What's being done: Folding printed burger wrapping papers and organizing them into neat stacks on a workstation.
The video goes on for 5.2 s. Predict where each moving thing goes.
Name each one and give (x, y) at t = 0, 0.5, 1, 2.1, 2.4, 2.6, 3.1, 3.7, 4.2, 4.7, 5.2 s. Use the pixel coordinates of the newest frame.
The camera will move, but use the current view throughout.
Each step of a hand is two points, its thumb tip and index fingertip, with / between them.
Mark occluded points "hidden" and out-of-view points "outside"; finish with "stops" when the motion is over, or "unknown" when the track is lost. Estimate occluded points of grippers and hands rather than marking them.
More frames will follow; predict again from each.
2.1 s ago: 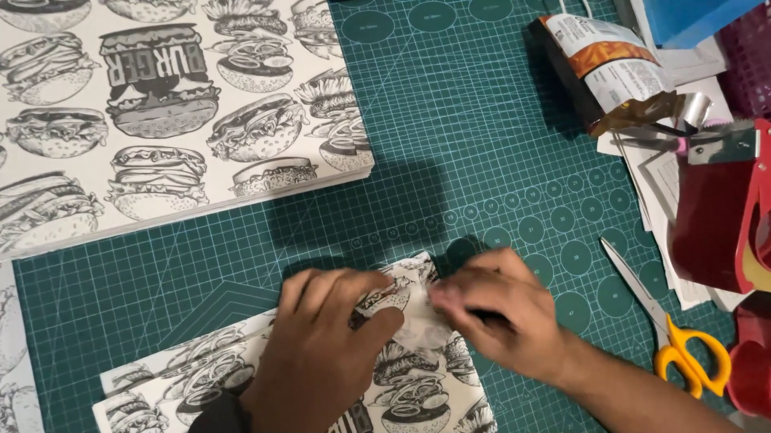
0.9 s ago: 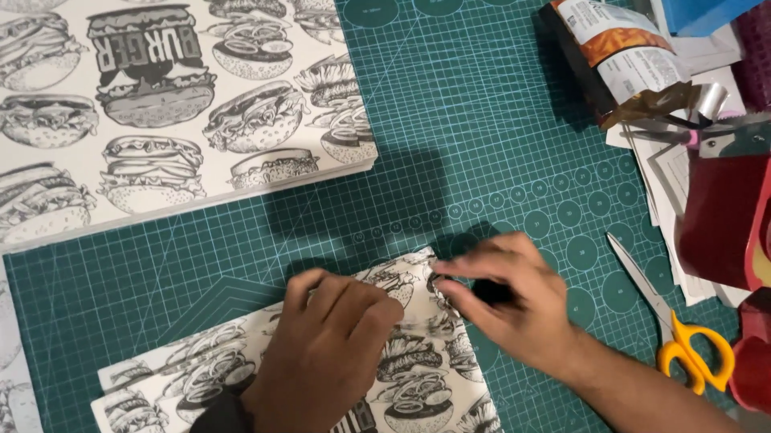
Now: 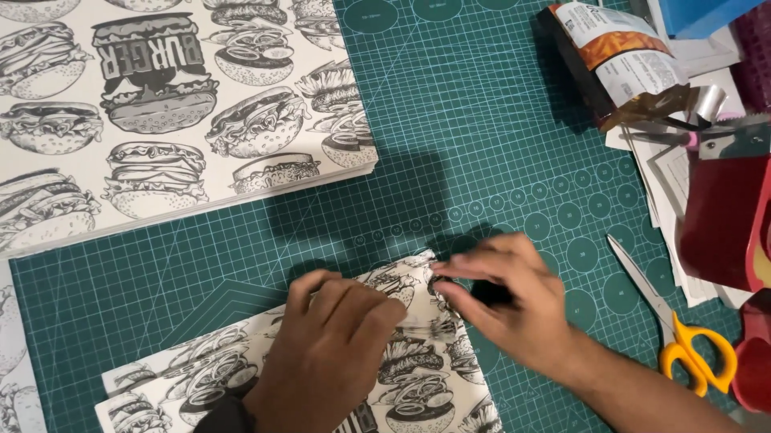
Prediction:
thin stack of burger-print wrapping papers: (340, 367) (339, 366) (339, 366) (393, 301) (406, 286) (352, 354) (340, 368) (345, 362) (348, 354) stops

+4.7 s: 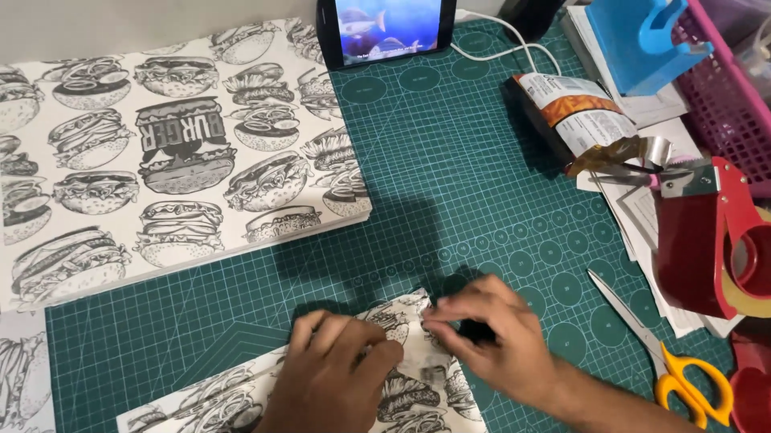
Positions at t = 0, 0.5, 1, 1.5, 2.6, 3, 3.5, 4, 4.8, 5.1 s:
thin stack of burger-print wrapping papers: (337, 387) (337, 390) (337, 395) (335, 397) (337, 397) (338, 398) (340, 397) (352, 393) (356, 396) (348, 397)
left hand: (381, 353)/(393, 353) (379, 353)/(395, 355) (393, 354)/(396, 360) (394, 350)/(395, 356) (394, 350)/(394, 347) (397, 354)/(396, 348) (392, 349)/(393, 354) (381, 348)/(392, 355) (390, 352)/(394, 358) (392, 356)/(395, 350)
right hand: (430, 332)/(443, 305) (433, 327)/(441, 299) (431, 328)/(442, 299) (430, 332)/(441, 306) (442, 344)/(452, 334) (437, 340)/(447, 328) (445, 344)/(455, 336) (436, 325)/(441, 314) (449, 335)/(449, 326) (434, 348)/(447, 329)

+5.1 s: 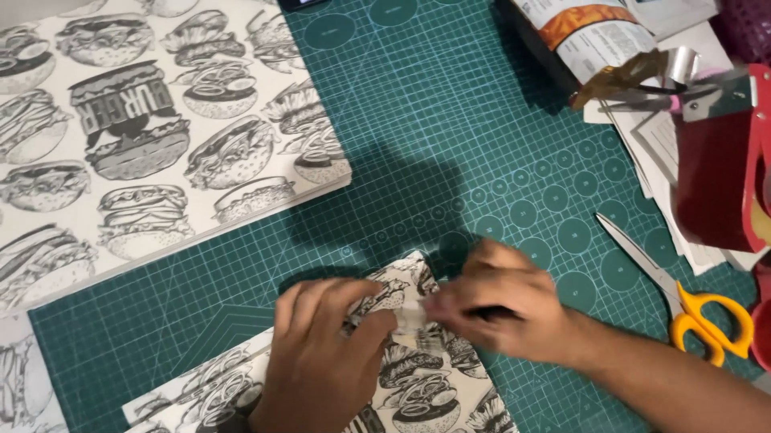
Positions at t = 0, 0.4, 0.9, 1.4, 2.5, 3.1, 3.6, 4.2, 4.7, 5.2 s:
right hand: (433, 313)/(444, 294) (425, 301)/(429, 283) (434, 301)/(439, 287) (440, 311)/(440, 301) (426, 298)/(429, 270) (429, 303)/(438, 293) (430, 297)/(442, 290) (436, 299)/(447, 283) (434, 296)/(443, 271) (435, 292)/(442, 274)

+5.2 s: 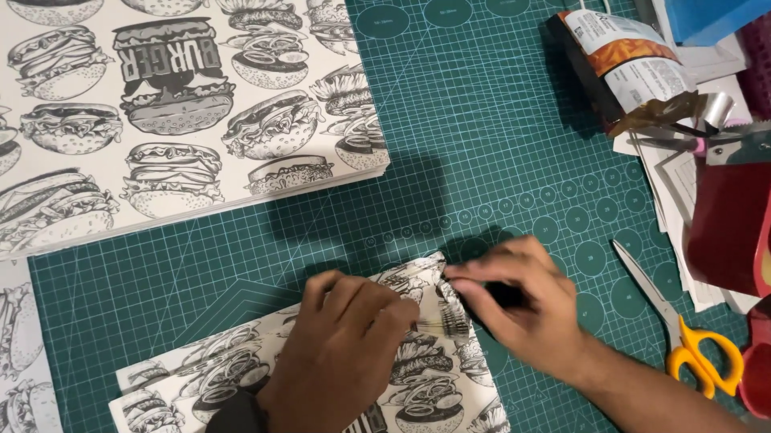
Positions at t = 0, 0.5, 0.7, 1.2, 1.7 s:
thin stack of burger-print wrapping papers: (349, 366) (349, 366) (351, 366) (347, 367) (334, 406)
left hand: (411, 316)/(414, 313) (411, 318)/(412, 316) (415, 319)/(413, 314) (395, 313)/(413, 321) (408, 356)/(413, 342)
right hand: (458, 293)/(470, 275) (451, 294)/(468, 267) (451, 297)/(464, 282) (446, 297)/(451, 275) (471, 351)/(450, 338)

